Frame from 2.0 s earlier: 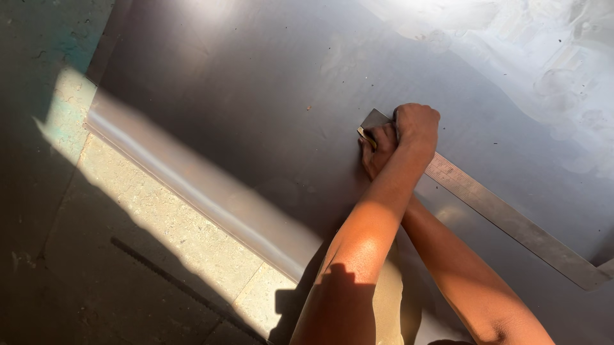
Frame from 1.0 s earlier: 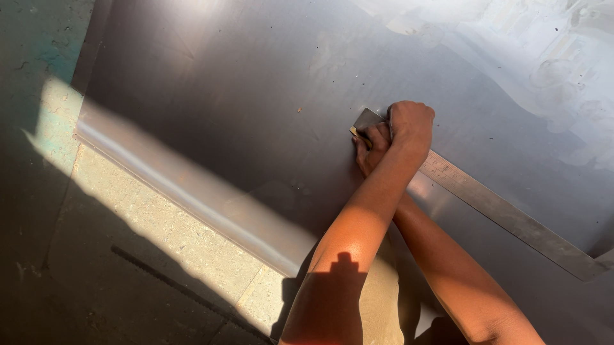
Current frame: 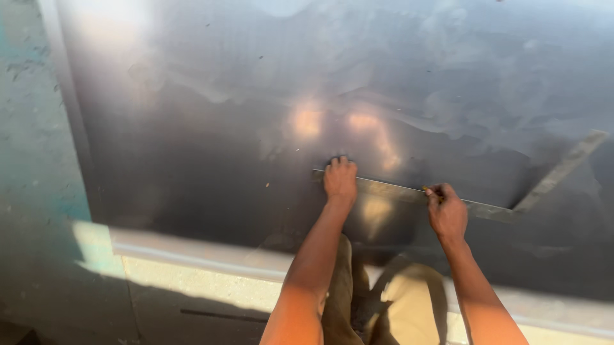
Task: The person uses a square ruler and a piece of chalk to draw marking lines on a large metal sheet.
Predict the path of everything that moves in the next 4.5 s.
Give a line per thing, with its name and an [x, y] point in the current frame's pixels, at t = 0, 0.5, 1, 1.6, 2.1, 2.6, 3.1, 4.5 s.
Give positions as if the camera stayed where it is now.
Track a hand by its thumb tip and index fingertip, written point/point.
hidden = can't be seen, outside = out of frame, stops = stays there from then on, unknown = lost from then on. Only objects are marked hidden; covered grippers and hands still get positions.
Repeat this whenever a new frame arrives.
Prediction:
steel L-shaped square ruler: [420, 196] [438, 206] [391, 185] [316, 166] stops
small yellow chalk piece: [429, 192] [482, 217] [442, 202] [360, 190] [349, 211] [334, 187] [335, 188] [342, 188]
left hand: [352, 170]/[352, 165] [341, 193]/[337, 175] [292, 172]/[294, 152] [229, 157]/[216, 133] [228, 163]/[217, 139] [226, 166]/[213, 144] stops
right hand: [428, 193]/[430, 193] [481, 221]/[509, 211] [441, 209]/[450, 199] [358, 194]/[361, 190] [345, 213]/[349, 205] [331, 189]/[333, 183] [333, 190]/[334, 185] [344, 191]/[344, 189]

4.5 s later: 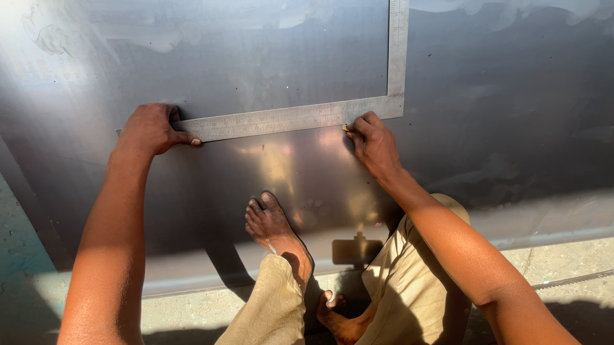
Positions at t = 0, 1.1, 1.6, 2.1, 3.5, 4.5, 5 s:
small yellow chalk piece: [347, 128] [354, 131] [348, 130] [342, 130] hidden hidden [315, 132]
right hand: [351, 132]/[351, 129] [353, 134]/[352, 125] [348, 154]/[348, 152] [342, 135]/[341, 127] [325, 160]/[325, 154] [327, 159]/[330, 160] [319, 134]/[317, 130]

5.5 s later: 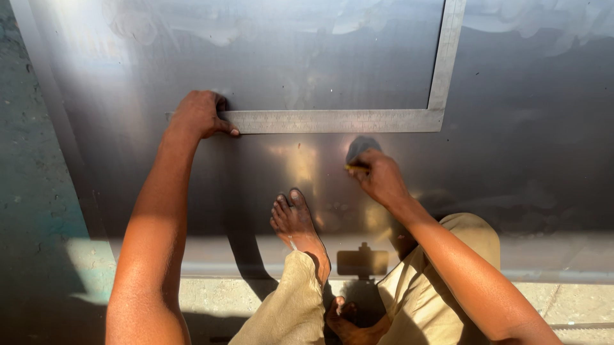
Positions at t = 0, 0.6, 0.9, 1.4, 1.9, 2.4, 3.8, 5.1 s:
small yellow chalk piece: [355, 169] [343, 137] [345, 138] [348, 140] [357, 171] [339, 140] [338, 138] [320, 134]
right hand: [353, 166]/[352, 162] [347, 141]/[348, 138] [350, 160]/[347, 156] [348, 144]/[348, 136] [353, 173]/[350, 166] [339, 145]/[339, 136] [338, 141]/[338, 134] [329, 135]/[327, 136]

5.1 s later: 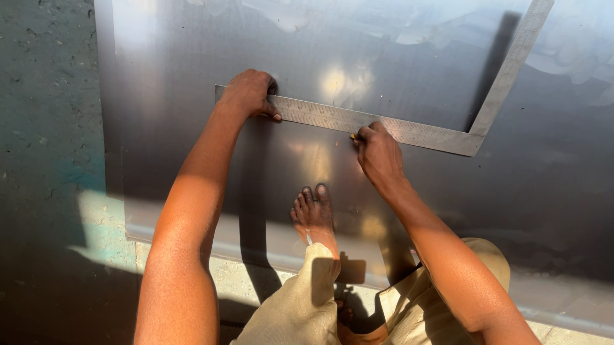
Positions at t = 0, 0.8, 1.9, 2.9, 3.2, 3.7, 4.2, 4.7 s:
steel L-shaped square ruler: [370, 125] [373, 128] [265, 105] [269, 114] [274, 113] [268, 112] stops
small yellow chalk piece: [354, 137] [353, 137] [320, 155] [370, 134] [298, 131] stops
left hand: [278, 123]/[269, 97] [278, 124]/[269, 98] [187, 103]/[168, 73] [190, 111]/[176, 87] [193, 108]/[175, 86] [195, 109]/[178, 86] stops
right hand: [362, 140]/[360, 140] [355, 144]/[354, 141] [321, 155]/[327, 158] [365, 136]/[368, 126] [297, 134]/[299, 126] [299, 137]/[301, 132] [307, 188]/[311, 182] [298, 137]/[300, 132]

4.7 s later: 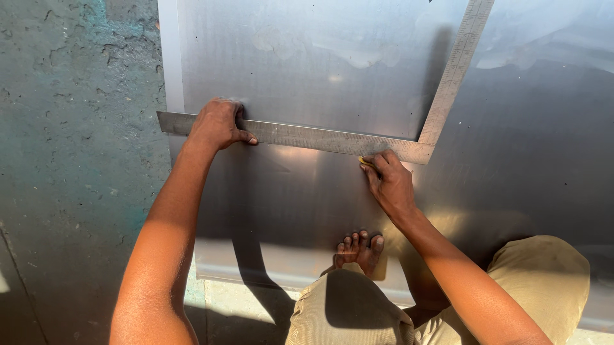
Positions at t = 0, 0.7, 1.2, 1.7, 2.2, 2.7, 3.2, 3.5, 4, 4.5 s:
small yellow chalk piece: [365, 161] [360, 163] [355, 159] [354, 160] [354, 160] [351, 160] [348, 159] [345, 157] [341, 160] [344, 164]
right hand: [364, 166]/[366, 161] [357, 167]/[359, 159] [358, 164]/[358, 159] [357, 203]/[355, 204] [351, 164]/[353, 158] [357, 217]/[355, 218] [346, 165]/[348, 158] [348, 162]/[349, 159] [337, 163]/[339, 155] [347, 210]/[343, 211]

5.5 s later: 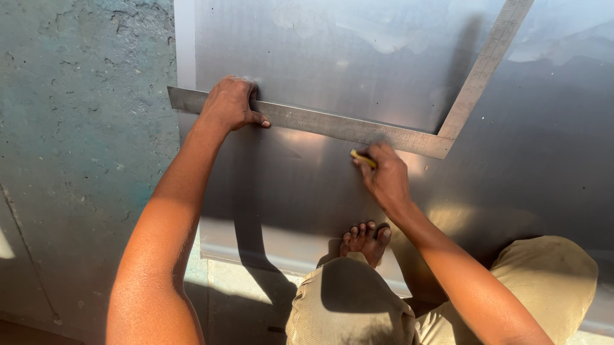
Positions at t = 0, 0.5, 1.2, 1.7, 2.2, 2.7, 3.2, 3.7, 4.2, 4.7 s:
steel L-shaped square ruler: [341, 127] [341, 129] [344, 142] [343, 135] [250, 114] [262, 115] stops
small yellow chalk piece: [363, 159] [353, 150] [450, 156] [448, 151] [369, 138] [324, 172] [323, 171] [288, 136] [290, 132] [291, 139]
left hand: [268, 129]/[250, 103] [269, 130]/[251, 104] [256, 139]/[240, 119] [260, 126]/[247, 96] [190, 117]/[174, 95] [194, 119]/[179, 93] [196, 118]/[180, 92] [198, 117]/[182, 91] stops
right hand: [356, 164]/[357, 157] [355, 164]/[354, 164] [435, 156]/[446, 145] [431, 149]/[445, 145] [356, 136]/[366, 130] [325, 186]/[324, 171] [323, 177]/[325, 167] [287, 141]/[288, 133] [296, 135]/[296, 135] [289, 142]/[291, 133]

